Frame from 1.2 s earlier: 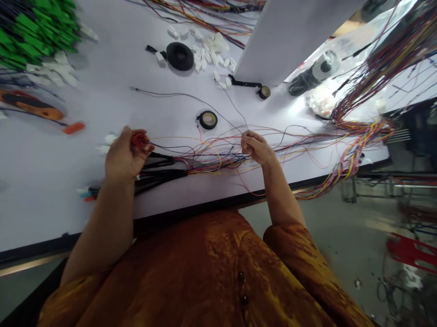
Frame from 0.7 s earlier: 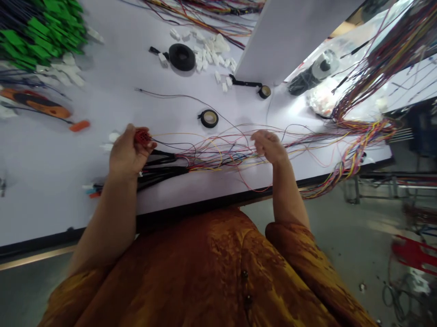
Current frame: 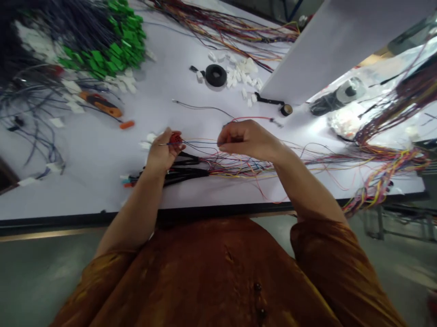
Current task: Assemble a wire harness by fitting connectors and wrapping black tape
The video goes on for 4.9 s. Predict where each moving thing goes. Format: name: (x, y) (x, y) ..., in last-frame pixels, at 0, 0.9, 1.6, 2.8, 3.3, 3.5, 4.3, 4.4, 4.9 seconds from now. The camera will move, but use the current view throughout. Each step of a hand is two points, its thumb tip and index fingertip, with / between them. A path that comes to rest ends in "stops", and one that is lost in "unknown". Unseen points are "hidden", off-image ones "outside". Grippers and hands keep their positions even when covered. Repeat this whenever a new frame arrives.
red plastic connector: (175, 140) (177, 140) (180, 140) (180, 141) (179, 142) (181, 140) (183, 140) (185, 140) (175, 141)
thin red wire with terminal: (249, 118) (225, 147) (226, 148) (232, 147) (230, 146) (229, 146) (231, 146) (230, 146) (229, 150)
left hand: (169, 124)/(178, 134) (171, 123)/(179, 133) (176, 127)/(182, 135) (185, 133)/(182, 146) (173, 125)/(184, 137) (173, 126)/(185, 137) (179, 129)/(189, 140) (181, 131)/(190, 141) (166, 122)/(178, 129)
right hand: (220, 149)/(220, 147) (191, 141)/(191, 144) (190, 146)/(190, 150) (189, 141)/(189, 142) (191, 146)/(193, 151) (192, 147)/(194, 152) (187, 145)/(188, 151) (188, 146)/(189, 152) (196, 157)/(196, 159)

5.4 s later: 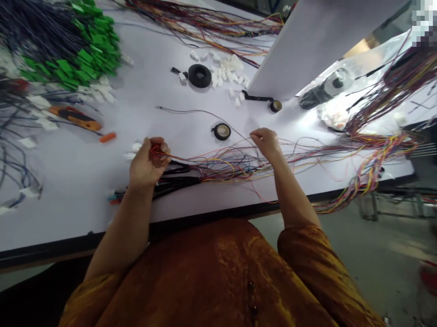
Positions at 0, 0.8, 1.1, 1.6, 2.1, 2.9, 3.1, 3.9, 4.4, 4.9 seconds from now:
red plastic connector: (157, 153) (155, 151) (152, 150) (154, 150) (156, 148) (156, 148) (149, 148) (141, 157) (147, 144) (141, 145)
thin dark wire with terminal: (215, 115) (227, 149) (228, 149) (227, 147) (228, 147) (226, 147) (225, 150) (215, 154) (206, 141) (194, 138)
left hand: (146, 132)/(160, 142) (143, 132)/(158, 139) (141, 133)/(158, 139) (142, 136)/(160, 139) (144, 138)/(163, 140) (148, 140)/(163, 142) (139, 139)/(154, 144) (122, 133)/(147, 152) (135, 128)/(146, 139) (147, 139)/(141, 137)
right hand: (253, 135)/(250, 137) (160, 137)/(163, 140) (165, 148)/(169, 154) (167, 153)/(169, 159) (166, 150)/(170, 157) (170, 147)/(173, 155) (159, 158)/(156, 146) (166, 159)/(171, 165) (233, 145)/(227, 148) (219, 183)/(214, 181)

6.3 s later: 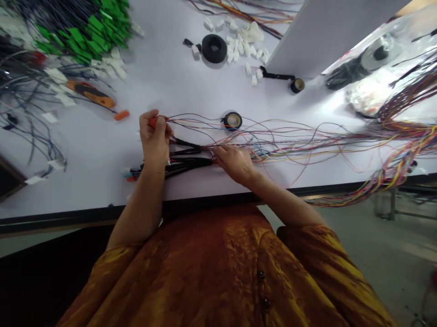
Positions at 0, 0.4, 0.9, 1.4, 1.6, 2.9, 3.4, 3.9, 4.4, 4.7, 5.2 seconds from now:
red plastic connector: (155, 122) (157, 122) (164, 124) (166, 125) (168, 127) (172, 129) (165, 127) (143, 128) (143, 131) stops
multicolored wire harness: (246, 154) (246, 154) (246, 154) (246, 154) (246, 154) (246, 154) (246, 154) (246, 154) (246, 154) (246, 154) (235, 156)
black tape roll: (232, 121) (232, 121) (232, 121) (232, 121) (232, 121) (232, 121) (232, 121) (232, 121) (224, 116) (218, 113) (175, 124)
left hand: (161, 119)/(156, 114) (164, 114)/(157, 113) (154, 111)/(156, 110) (156, 112)/(167, 114) (158, 112)/(169, 115) (169, 119)/(174, 117) (159, 116)/(164, 117) (152, 122)/(152, 116) (162, 126)/(151, 120) (161, 128)/(146, 128) (162, 130)/(144, 122)
right hand: (217, 156)/(215, 156) (220, 152)/(218, 152) (217, 163)/(214, 163) (185, 135)/(186, 139) (182, 129)/(182, 134) (179, 129)/(180, 135) (177, 132)/(178, 139) (173, 134)/(175, 138) (218, 117)/(214, 119) (222, 109)/(223, 106) (168, 104)/(175, 114)

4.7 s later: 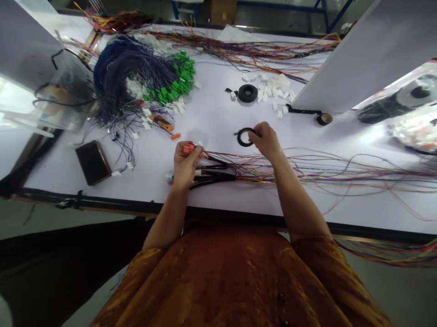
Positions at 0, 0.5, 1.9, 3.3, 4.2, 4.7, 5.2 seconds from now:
red plastic connector: (188, 148) (188, 148) (194, 146) (202, 139) (198, 137) (196, 140) (190, 150)
multicolored wire harness: (259, 170) (257, 174) (266, 172) (274, 168) (278, 170) (276, 166) (273, 171)
black tape roll: (246, 137) (212, 144) (233, 151) (253, 151) (250, 155) (242, 153) (236, 153)
left hand: (202, 146)/(191, 145) (203, 147)/(191, 141) (207, 148)/(203, 142) (235, 149)/(232, 147) (240, 153)/(238, 155) (236, 154)/(237, 157) (230, 161)/(228, 165)
right hand: (249, 134)/(251, 132) (209, 130)/(214, 137) (234, 144)/(232, 138) (260, 153)/(257, 141) (244, 156)/(247, 145) (238, 156)/(236, 156) (228, 150)/(231, 147)

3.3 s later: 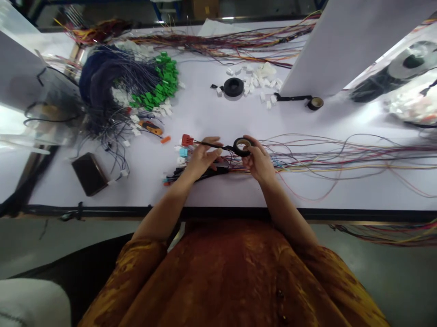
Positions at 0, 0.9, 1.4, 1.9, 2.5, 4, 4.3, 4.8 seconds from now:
red plastic connector: (187, 140) (185, 138) (183, 142) (179, 152) (176, 153) (197, 124) (199, 125) (193, 128)
multicolored wire harness: (263, 162) (270, 163) (267, 160) (264, 165) (258, 170) (263, 168) stops
black tape roll: (242, 146) (239, 150) (231, 151) (225, 151) (251, 129) stops
left hand: (221, 147)/(220, 145) (229, 150)/(228, 151) (225, 151)/(226, 154) (219, 159)/(219, 163) (219, 154)/(215, 166) (218, 152)/(223, 151) (219, 152)/(222, 155) (216, 159)/(217, 158)
right hand: (248, 147)/(245, 136) (233, 152)/(236, 141) (227, 153)/(226, 153) (217, 148)/(220, 145) (219, 164)/(216, 165) (223, 162)/(222, 166) stops

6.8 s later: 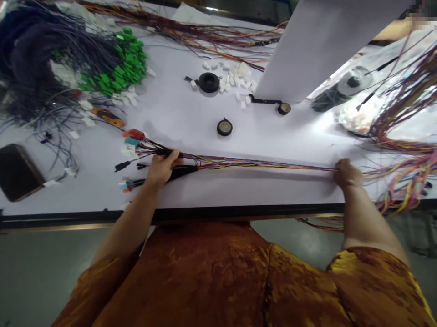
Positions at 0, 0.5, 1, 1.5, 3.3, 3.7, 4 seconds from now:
red plastic connector: (136, 134) (130, 133) (134, 128) (125, 131) (124, 144) (125, 128) hidden
multicolored wire harness: (225, 163) (222, 160) (224, 163) (214, 161) (229, 157) (225, 159) hidden
black tape roll: (225, 127) (225, 127) (225, 127) (205, 132) (193, 144) (188, 170) (194, 160)
left hand: (179, 149)/(176, 152) (178, 151)/(175, 152) (179, 154)/(180, 153) (179, 154)/(179, 153) (181, 155)/(179, 157) (182, 150)/(179, 163) unknown
right hand: (334, 162)/(336, 162) (252, 153)/(252, 146) (186, 156)/(188, 158) (209, 131)/(209, 127) (192, 140)/(185, 137) (184, 175)/(179, 163) (192, 156)/(190, 152)

